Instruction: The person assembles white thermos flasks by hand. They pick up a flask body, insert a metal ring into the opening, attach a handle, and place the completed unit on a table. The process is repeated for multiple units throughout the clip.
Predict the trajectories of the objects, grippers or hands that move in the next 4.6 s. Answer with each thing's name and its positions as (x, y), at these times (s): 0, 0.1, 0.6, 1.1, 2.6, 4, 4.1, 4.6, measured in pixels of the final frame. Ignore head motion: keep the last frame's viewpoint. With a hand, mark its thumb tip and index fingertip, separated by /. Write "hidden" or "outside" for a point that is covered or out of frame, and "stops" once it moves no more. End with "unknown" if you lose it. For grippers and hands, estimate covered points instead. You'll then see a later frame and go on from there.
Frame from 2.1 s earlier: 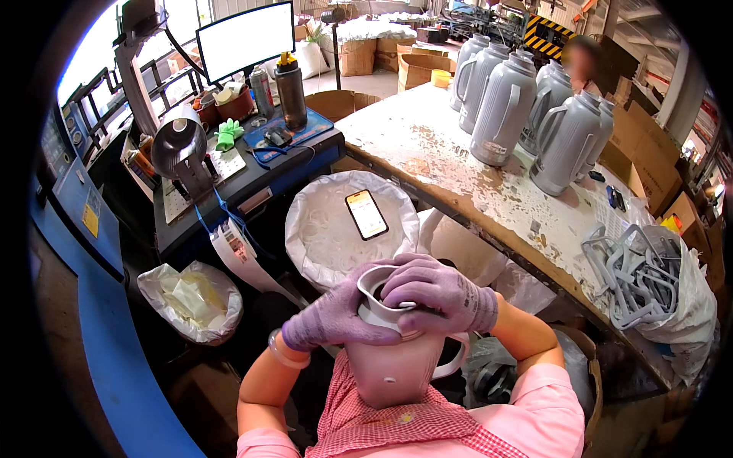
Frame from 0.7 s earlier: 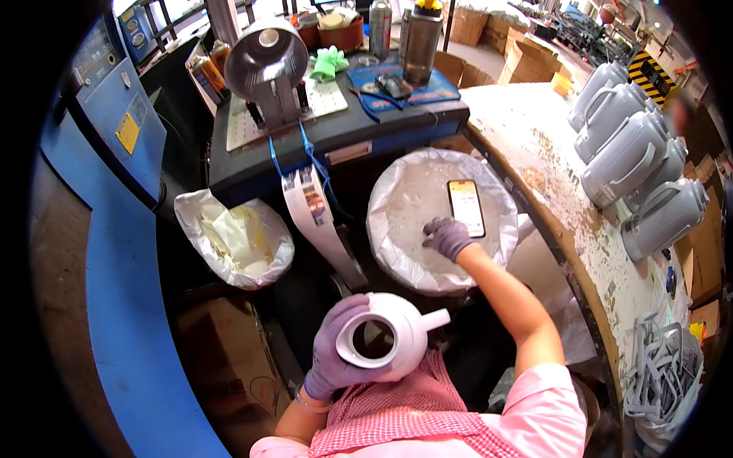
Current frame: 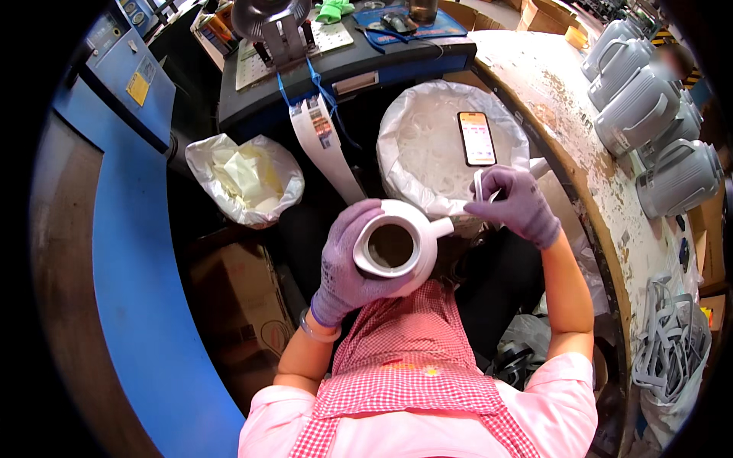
white thermos flask body: (399, 247) (404, 248) (412, 237) (411, 232) (385, 192) (396, 209) (395, 208) (405, 203)
white sealing ring: (479, 185) (474, 189) (420, 241) (417, 243) hidden hidden hidden hidden
printed sticker label: hidden hidden hidden hidden hidden (419, 142) (418, 142) (435, 148)
left hand: (411, 265)/(386, 213) (419, 264)/(394, 211) (449, 264)/(430, 215) (443, 259)/(416, 208) (384, 280)/(351, 243) (392, 288)/(346, 249) (392, 289)/(346, 249) (394, 286)/(355, 247)
right hand: (471, 209)/(482, 199) (467, 225)/(470, 202) (436, 260)/(424, 245) (446, 272)/(434, 267) (423, 114)/(424, 92) (441, 141)/(441, 148) (440, 141)/(441, 149) (430, 136)/(437, 133)

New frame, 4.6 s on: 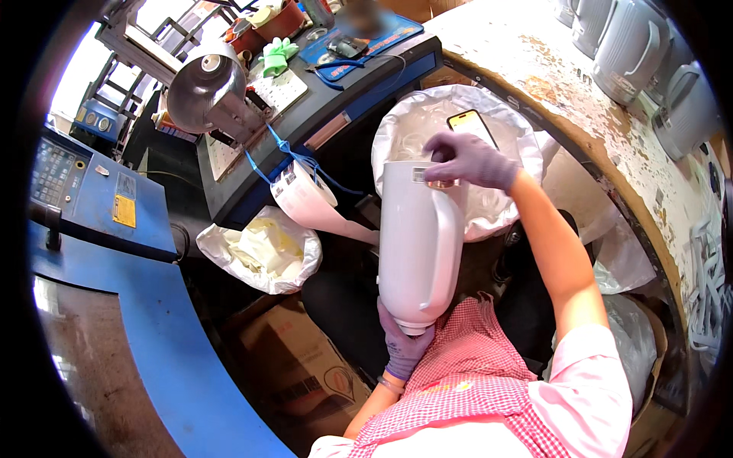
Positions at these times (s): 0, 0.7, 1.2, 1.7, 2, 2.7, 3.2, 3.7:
white thermos flask body: (420, 244) (394, 161) (254, 6) (215, 73) (206, 87) stops
white thermos flask body: (207, 89) (207, 89) (151, 104) (206, 295) (298, 246) (426, 362) (472, 350) (496, 376)
grey U-shaped carry handle: hidden hidden hidden hidden hidden hidden (703, 196) (676, 141)
left hand: (434, 322)/(385, 297) (218, 207)/(221, 177) (163, 128)/(173, 122) (276, 334)/(276, 306) (337, 387)/(316, 323) (305, 362)/(288, 291) (414, 364)/(384, 324) (453, 399)/(436, 387)
right hand: (423, 167)/(430, 157) (520, 156)/(511, 123) (310, 11)/(314, 7) (248, 65)/(267, 30) (365, 220)/(335, 165) (690, 259)/(699, 250) (688, 222)/(691, 217) (670, 218)/(664, 221)

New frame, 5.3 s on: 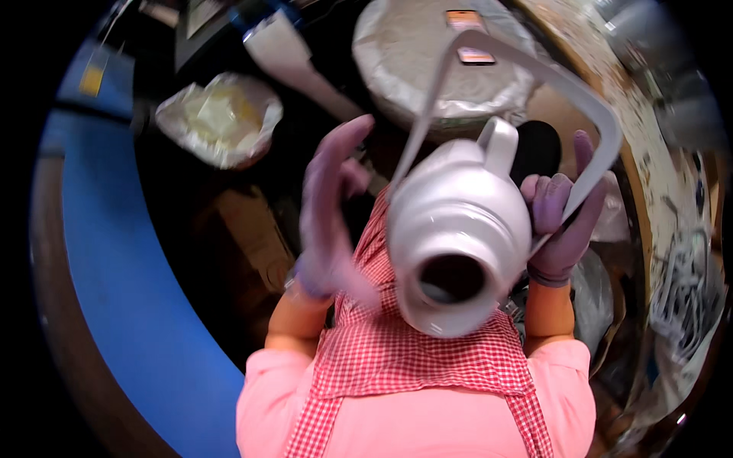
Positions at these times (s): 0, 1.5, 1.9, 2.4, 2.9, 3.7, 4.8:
white thermos flask body: (458, 235) (339, 123) (402, 156) (448, 200) (438, 123) (393, 205) (715, 168)
grey U-shaped carry handle: (538, 71) (203, 206) (244, 189) (270, 161) (169, 134) (137, 90) (701, 128)
flask base with metal band: hidden (453, 255) (579, 164) (603, 235) (591, 183) hidden (666, 178)
left hand: (411, 241)/(390, 145) (258, 176)/(234, 160) (258, 174)/(281, 158) (297, 148)/(325, 151) (218, 130)/(230, 101) (241, 77)/(207, 38) (343, 127)/(315, 68)
right hand: (603, 181)/(570, 130) (457, 298)/(461, 252) (531, 243)/(584, 172) (596, 266)/(612, 225) (555, 317)/(614, 198) (460, 272)/(456, 212) (709, 211)/(699, 198)

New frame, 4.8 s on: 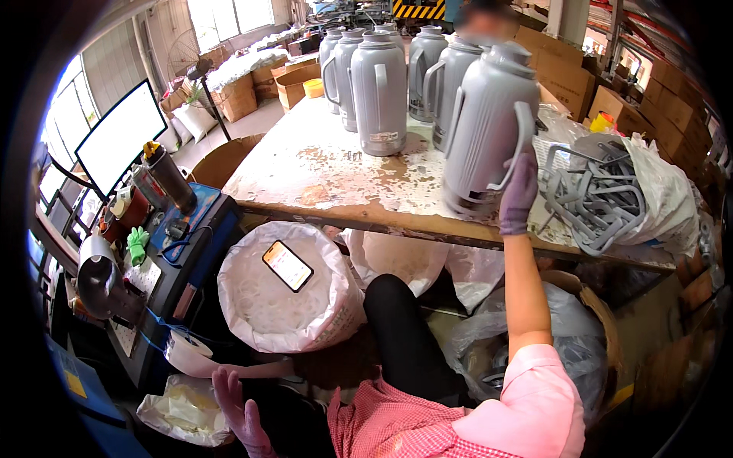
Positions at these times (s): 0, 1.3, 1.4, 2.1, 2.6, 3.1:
white thermos flask body: (490, 128) (437, 91) (437, 91) (437, 91) hidden hidden
flask base with metal band: (472, 200) (435, 140) (435, 140) (435, 140) hidden hidden
pile of grey plastic handles: (593, 192) (597, 194) (595, 194) (589, 179) (571, 206) (571, 206)
left hand: (252, 402)/(216, 372) (253, 393)/(236, 370) (254, 395)/(237, 370) (272, 385)/(256, 356) (226, 378)/(221, 365) (232, 312)/(237, 313)
right hand: (522, 156)/(509, 161) (550, 233)/(567, 222) (555, 240)/(576, 230) (548, 206)/(568, 208) (463, 271)/(469, 249) (339, 333)/(329, 326)

